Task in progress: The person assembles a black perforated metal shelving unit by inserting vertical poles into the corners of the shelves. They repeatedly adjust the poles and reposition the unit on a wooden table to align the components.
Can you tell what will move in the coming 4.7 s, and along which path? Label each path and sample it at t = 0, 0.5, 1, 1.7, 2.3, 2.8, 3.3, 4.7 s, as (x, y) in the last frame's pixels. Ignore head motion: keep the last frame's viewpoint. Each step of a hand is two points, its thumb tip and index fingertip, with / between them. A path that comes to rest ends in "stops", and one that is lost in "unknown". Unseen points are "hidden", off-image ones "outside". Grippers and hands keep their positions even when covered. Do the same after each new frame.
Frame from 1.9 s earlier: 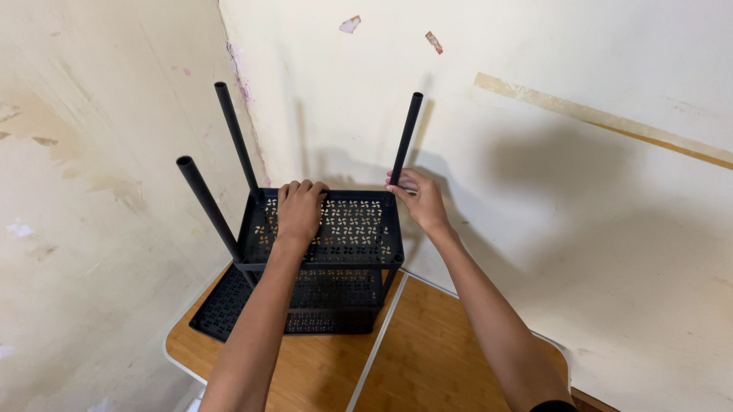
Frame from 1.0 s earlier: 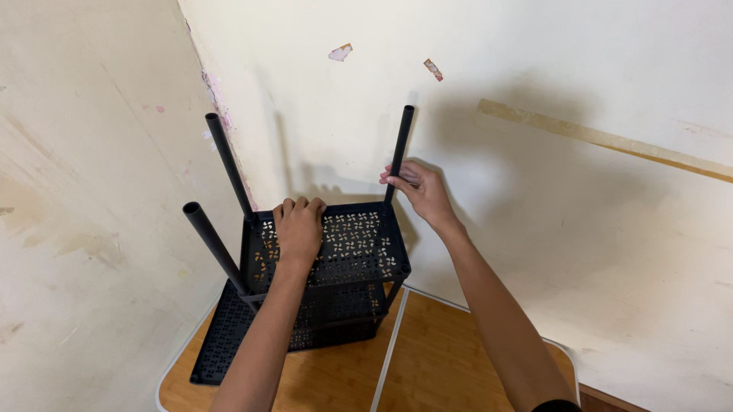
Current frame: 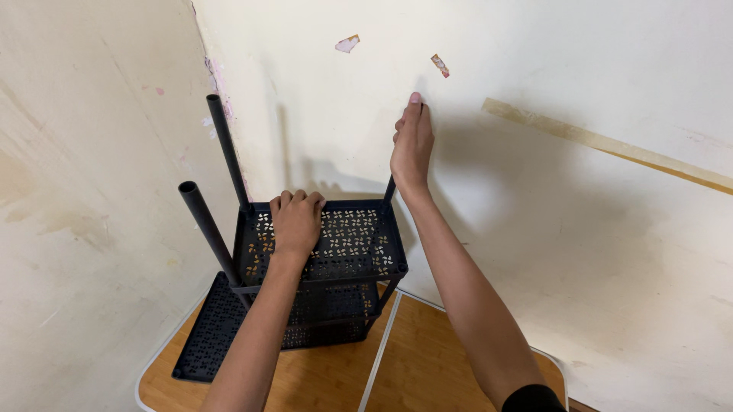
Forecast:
left hand: (321, 201)/(320, 202) (322, 202)/(321, 203) (322, 203)/(320, 203) (323, 205)/(321, 206) (319, 228)/(315, 199) (310, 229)/(310, 203) stops
right hand: (418, 96)/(404, 123) (419, 95)/(420, 128) (421, 113)/(403, 134) (389, 157)/(389, 179) (389, 157)/(392, 183) (391, 152)/(400, 178) (393, 154)/(398, 176) (386, 168)/(395, 192)

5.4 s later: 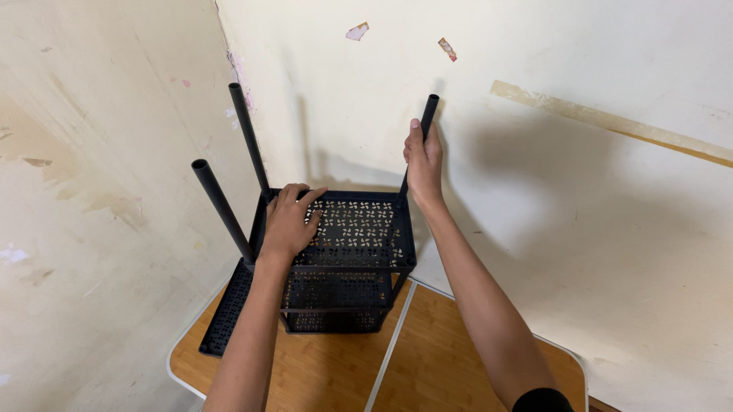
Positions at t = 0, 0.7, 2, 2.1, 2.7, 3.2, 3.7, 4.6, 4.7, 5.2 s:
right hand: (414, 124)/(409, 139) (413, 124)/(413, 146) (416, 122)/(410, 136) (428, 105)/(416, 122) (433, 88)/(429, 122) (404, 152)/(396, 163) (401, 156)/(396, 175) (408, 139)/(404, 157) (422, 120)/(410, 134) (436, 85)/(430, 119)

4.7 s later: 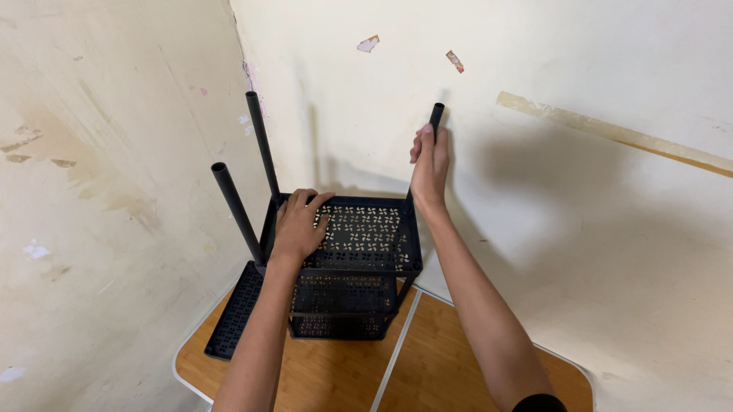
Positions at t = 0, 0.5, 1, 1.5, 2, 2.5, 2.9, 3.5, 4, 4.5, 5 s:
black perforated shelving unit: (341, 256) (342, 254) (342, 256) (342, 257) (342, 255) (341, 258) (342, 257) (342, 257) (343, 259) (341, 261) (337, 271)
left hand: (324, 218)/(330, 194) (324, 219)/(330, 195) (325, 217)/(330, 192) (324, 217)/(330, 193) (324, 218)/(329, 195) (325, 217)/(330, 194) (324, 217)/(329, 194) (324, 219)/(328, 195) (325, 222)/(329, 198) (275, 143)/(237, 135) (231, 100)/(249, 137)
right hand: (429, 127)/(417, 141) (442, 93)/(436, 126) (424, 143)/(412, 156) (409, 159)/(406, 178) (406, 169)/(416, 188) (428, 121)/(424, 131) (424, 96)/(437, 130) (409, 158)/(407, 176) (405, 167)/(416, 190) (407, 168)/(414, 189) (450, 108)/(437, 141)

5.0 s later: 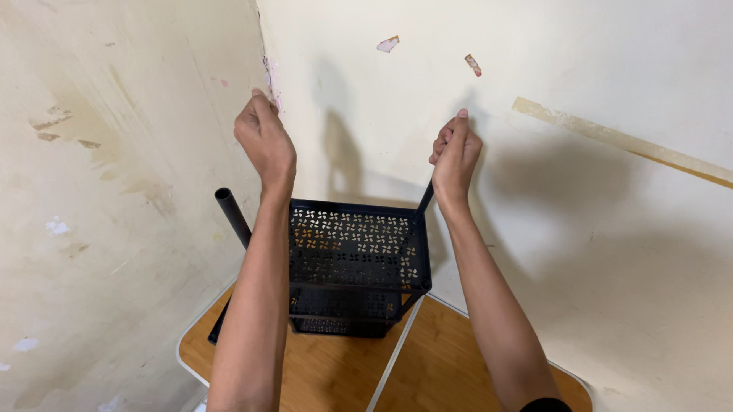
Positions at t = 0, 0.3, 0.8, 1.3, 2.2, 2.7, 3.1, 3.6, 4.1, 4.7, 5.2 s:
black perforated shelving unit: (344, 263) (347, 264) (345, 260) (349, 261) (354, 256) (355, 251) (357, 251) (356, 252) (351, 253) (354, 254) (347, 261)
black tubular pole: (441, 167) (443, 173) (437, 170) (440, 165) (456, 166) (456, 169) (460, 169) (460, 169) (452, 165) (447, 160) (443, 168)
left hand: (254, 90)/(268, 127) (259, 91)/(272, 127) (273, 118)/(286, 145) (288, 127)/(283, 133) (280, 183)/(285, 195) (285, 178)/(286, 209) (290, 181)/(285, 210) (284, 183)/(284, 213) (285, 189)/(281, 216) (279, 150)/(282, 147) (276, 146)/(284, 177)
right hand: (466, 111)/(450, 143) (467, 109)/(465, 144) (425, 164)/(420, 184) (424, 166)/(426, 186) (442, 171)/(435, 181) (440, 178)/(433, 197) (439, 176)/(445, 201) (444, 179)/(438, 202) (432, 176)/(434, 196) (430, 167)/(429, 187) (422, 174)/(431, 197)

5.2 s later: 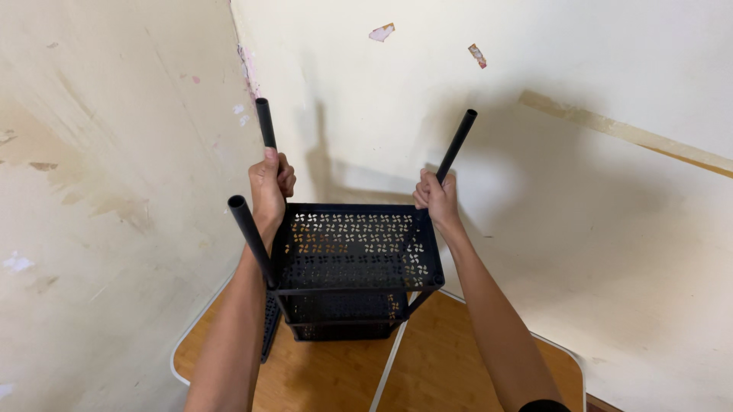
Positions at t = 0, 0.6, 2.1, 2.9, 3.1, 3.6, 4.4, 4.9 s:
left hand: (268, 148)/(278, 180) (266, 78)/(279, 111) (269, 124)/(289, 151) (269, 148)/(279, 183) (269, 125)/(288, 156) (264, 78)/(267, 114) (264, 136)/(279, 170) (262, 143)/(282, 175)
right hand: (425, 168)/(436, 193) (477, 120)/(457, 129) (465, 149)/(445, 168) (429, 172)/(436, 191) (455, 150)/(441, 160) (486, 99)/(475, 130) (431, 163)/(428, 180) (430, 165)/(435, 184)

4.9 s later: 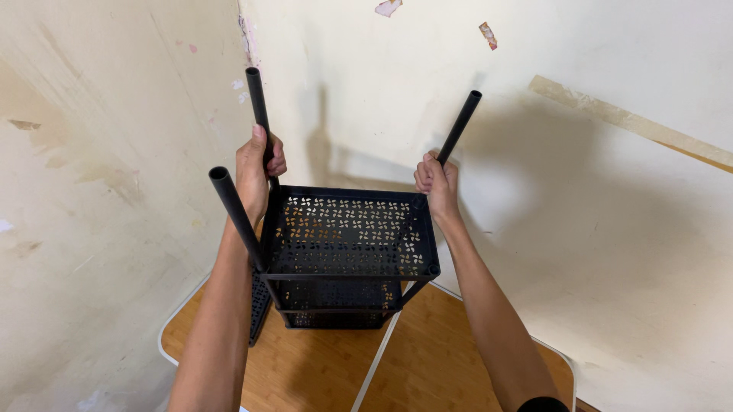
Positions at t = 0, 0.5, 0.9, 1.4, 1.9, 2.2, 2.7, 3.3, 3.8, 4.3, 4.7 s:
black tubular pole: (450, 143) (443, 139) (438, 134) (441, 134) (443, 145) stops
left hand: (252, 124)/(274, 159) (249, 137)/(268, 173) (244, 128)/(265, 166) (238, 52)/(250, 101) (241, 59)/(240, 106) (243, 88)/(266, 114) (236, 114)/(252, 155) (256, 139)/(271, 168) (256, 138)/(273, 170) (248, 140)/(260, 180) (248, 111)/(273, 140)
right hand: (428, 155)/(433, 175) (422, 143)/(424, 171) (423, 138)/(421, 162) (465, 74)/(446, 102) (469, 77)/(463, 111) (445, 114)/(430, 124) (421, 141)/(424, 169) (423, 150)/(419, 175) (421, 150)/(421, 171) (417, 158)/(423, 181) (438, 130)/(433, 140)

